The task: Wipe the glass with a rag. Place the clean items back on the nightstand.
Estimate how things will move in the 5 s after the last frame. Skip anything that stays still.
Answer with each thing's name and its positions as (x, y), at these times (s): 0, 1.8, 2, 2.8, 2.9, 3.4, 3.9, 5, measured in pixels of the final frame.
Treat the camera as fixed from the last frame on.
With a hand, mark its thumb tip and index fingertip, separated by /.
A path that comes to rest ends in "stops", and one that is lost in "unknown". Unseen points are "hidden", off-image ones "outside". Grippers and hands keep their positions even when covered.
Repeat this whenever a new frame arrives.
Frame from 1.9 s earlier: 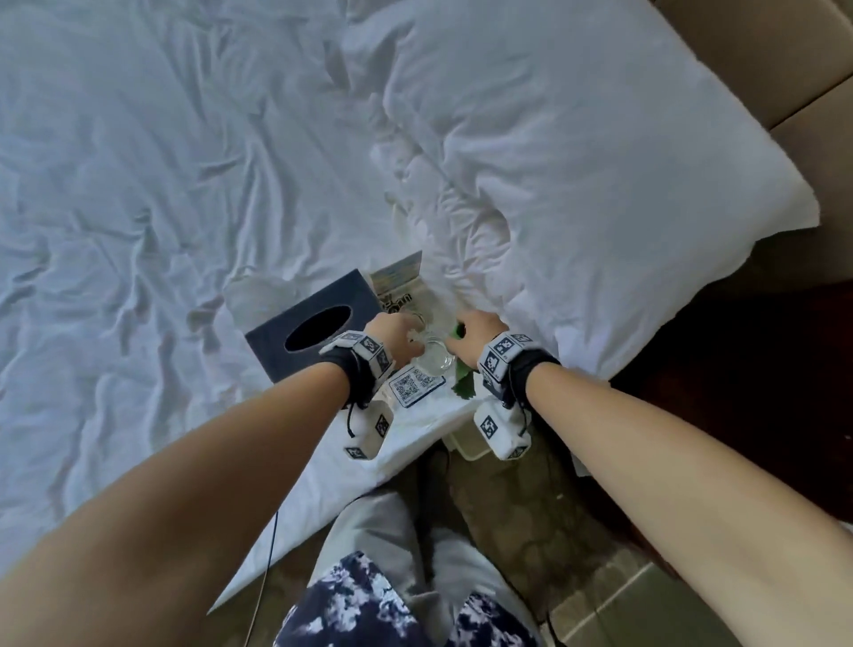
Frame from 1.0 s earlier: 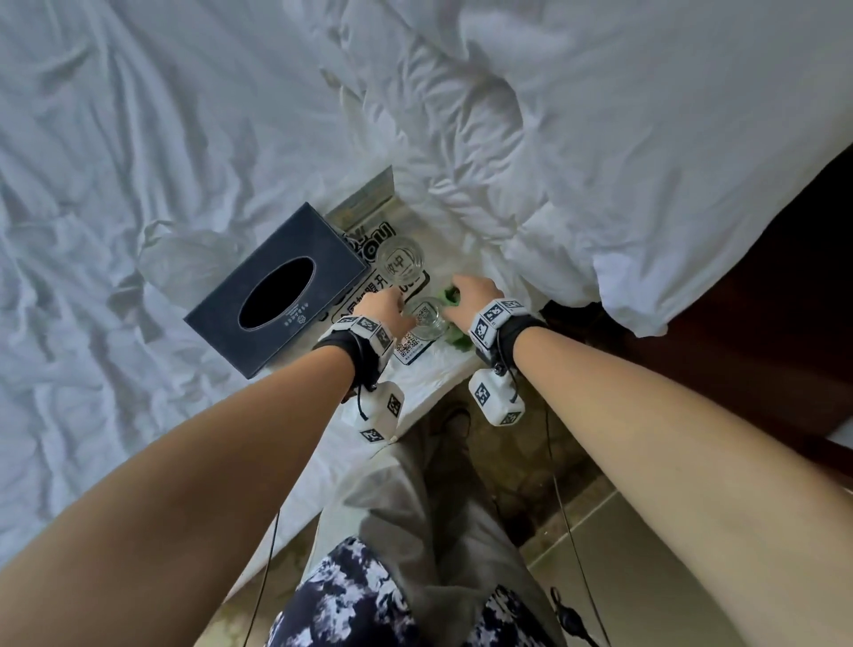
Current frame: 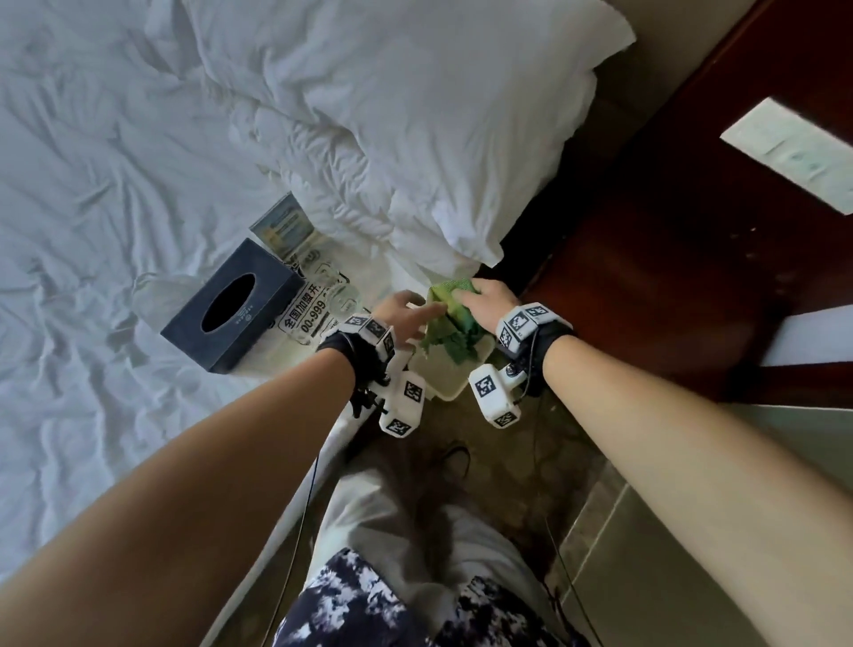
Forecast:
green rag: (453, 320) (446, 361) stops
right hand: (454, 291)/(456, 291) (461, 351)/(469, 340) (471, 354)/(472, 350) (461, 311)/(456, 303) (431, 306)/(427, 293) (287, 292)/(277, 276) (255, 294)/(229, 272) (250, 310)/(183, 272)

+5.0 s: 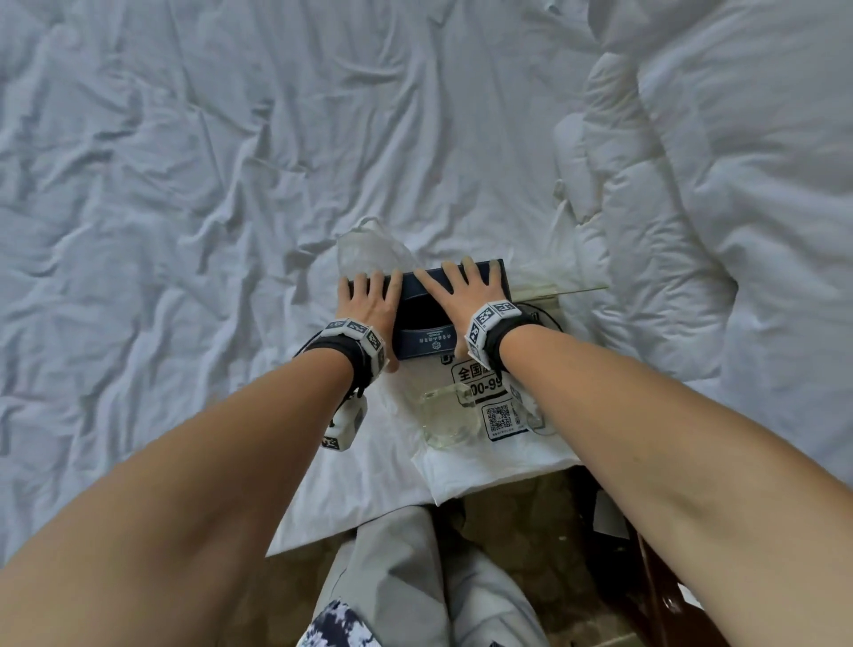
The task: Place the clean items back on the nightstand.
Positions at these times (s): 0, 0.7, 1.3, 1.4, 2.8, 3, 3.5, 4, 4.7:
dark blue tissue box: (422, 311) (639, 214) outside outside outside outside outside outside outside
left hand: (393, 372)/(394, 273) (493, 320)/(652, 25) unknown
right hand: (459, 362)/(421, 266) (671, 357)/(754, 62) unknown

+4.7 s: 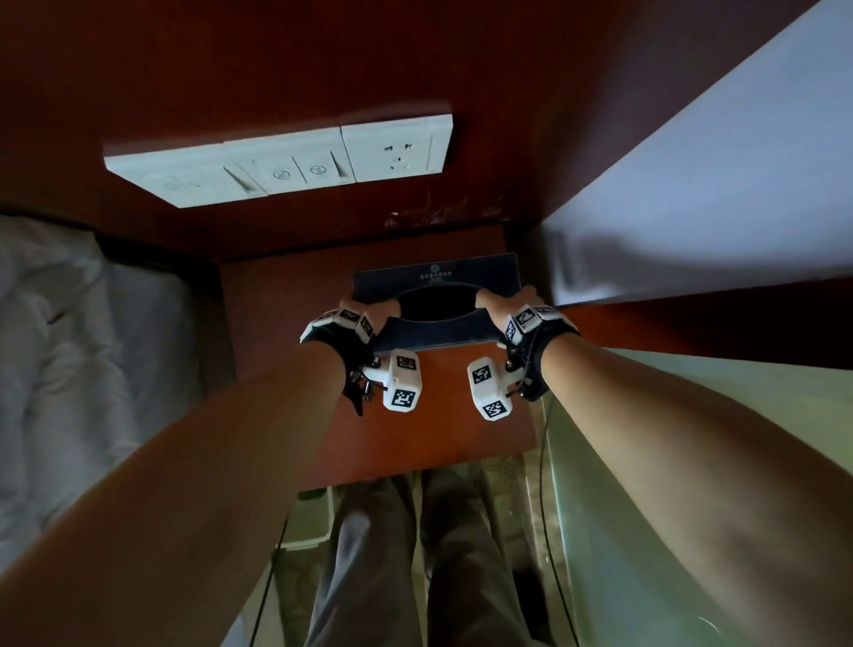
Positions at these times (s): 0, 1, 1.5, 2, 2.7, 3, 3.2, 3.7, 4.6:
dark blue tissue box: (436, 303) (438, 273) (415, 290) stops
left hand: (402, 307)/(385, 316) (407, 277)/(351, 261) (358, 326)/(325, 267) outside outside outside outside outside outside
right hand: (477, 292)/(523, 299) (482, 267)/(528, 247) (451, 303)/(458, 268) (68, 528)/(53, 413) outside outside outside outside outside

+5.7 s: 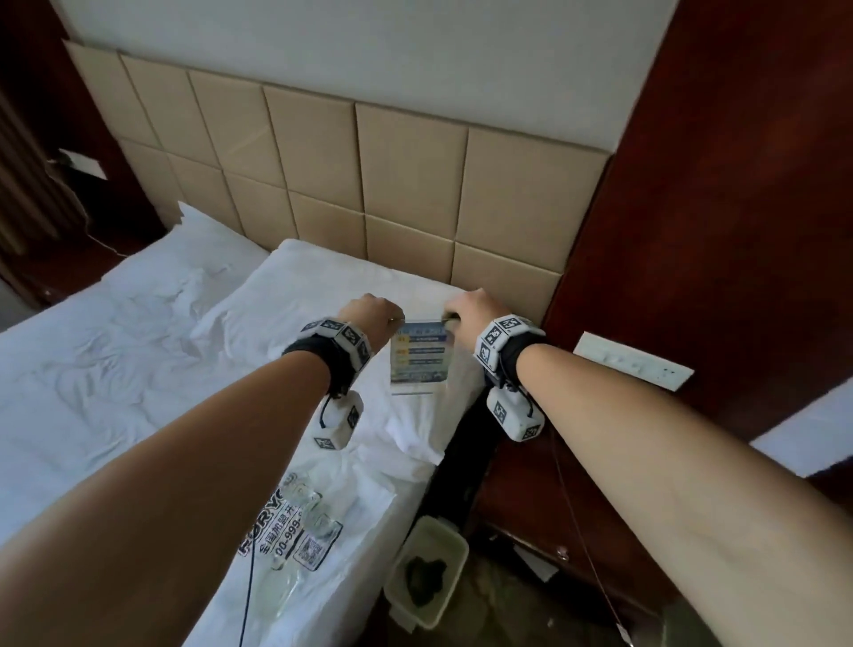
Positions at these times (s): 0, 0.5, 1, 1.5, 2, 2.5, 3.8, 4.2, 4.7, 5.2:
small acrylic sign stand: (420, 355) (558, 381) (584, 380) (570, 389) (569, 405) stops
left hand: (395, 317)/(398, 327) (543, 339)/(536, 349) (576, 349)/(571, 351) (562, 363)/(560, 364) (561, 380)/(560, 381) (558, 378)/(556, 382) (580, 357)/(577, 342) (536, 369)/(531, 351) (391, 402)/(383, 383) (245, 494)/(237, 477)
right hand: (449, 330)/(445, 329) (602, 356)/(592, 358) (621, 358)/(613, 360) (602, 378)/(594, 377) (597, 396)/(588, 395) (592, 397)/(583, 394) (619, 363)/(614, 353) (575, 372)/(564, 362) (434, 389)/(423, 379) (287, 469)/(278, 462)

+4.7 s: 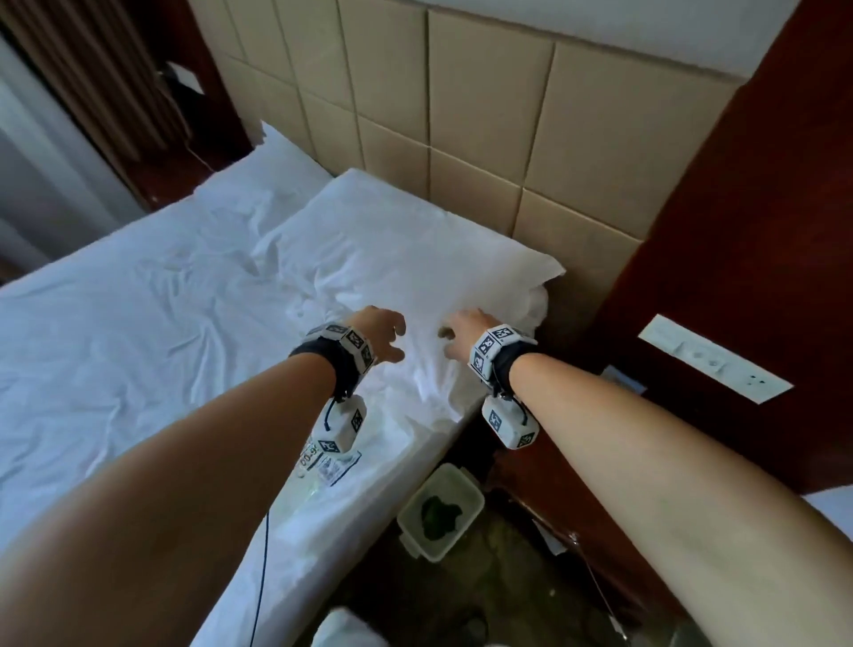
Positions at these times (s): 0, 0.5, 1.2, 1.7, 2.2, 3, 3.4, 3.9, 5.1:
square glass ashtray: hidden (299, 495) (299, 495) (299, 495) (289, 486) (322, 304) (469, 281) (678, 349) (633, 384)
left hand: (401, 353)/(398, 332) (261, 410)/(259, 393) (268, 497)/(256, 475) (295, 516)/(271, 479) (281, 514)/(273, 474) (310, 342)/(318, 269) (450, 339)/(469, 233) (653, 419)/(682, 308) (614, 401)/(637, 362)
right hand: (448, 348)/(440, 335) (299, 396)/(294, 388) (294, 473)/(285, 466) (303, 488)/(281, 468) (299, 504)/(283, 464) (318, 343)/(329, 269) (464, 335)/(488, 243) (672, 424)/(723, 322) (627, 408)/(649, 372)

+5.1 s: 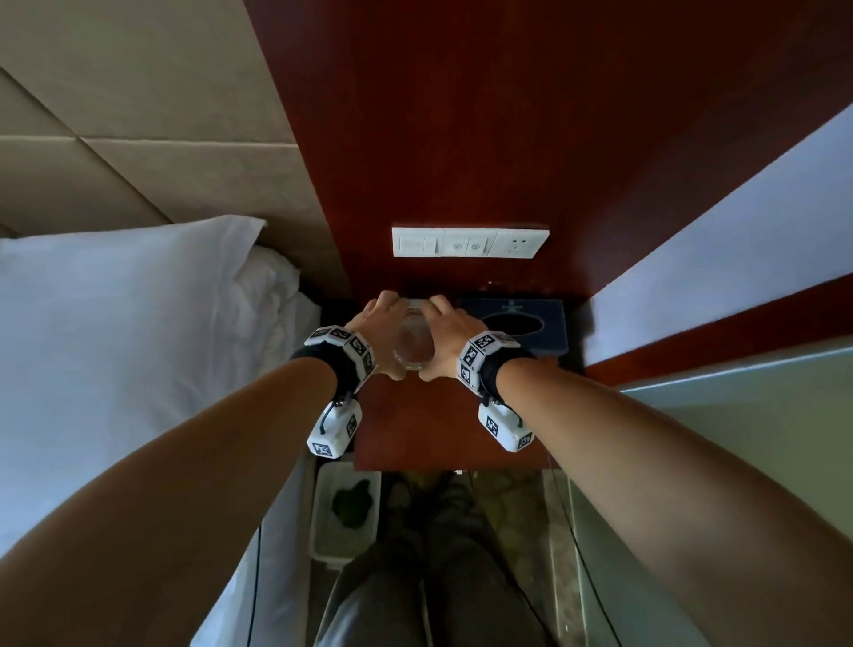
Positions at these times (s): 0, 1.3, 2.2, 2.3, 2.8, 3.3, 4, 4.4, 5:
square glass ashtray: (414, 336) (405, 366) stops
left hand: (405, 378)/(405, 303) (399, 395)/(397, 346) (385, 379)/(384, 337) (385, 377)/(385, 330) (358, 391)/(346, 310) (178, 574)/(119, 470) outside outside outside
right hand: (421, 380)/(422, 310) (411, 391)/(412, 343) (421, 373)/(421, 340) (422, 370)/(425, 338) (417, 380)/(410, 331) (265, 539)/(261, 465) outside outside outside

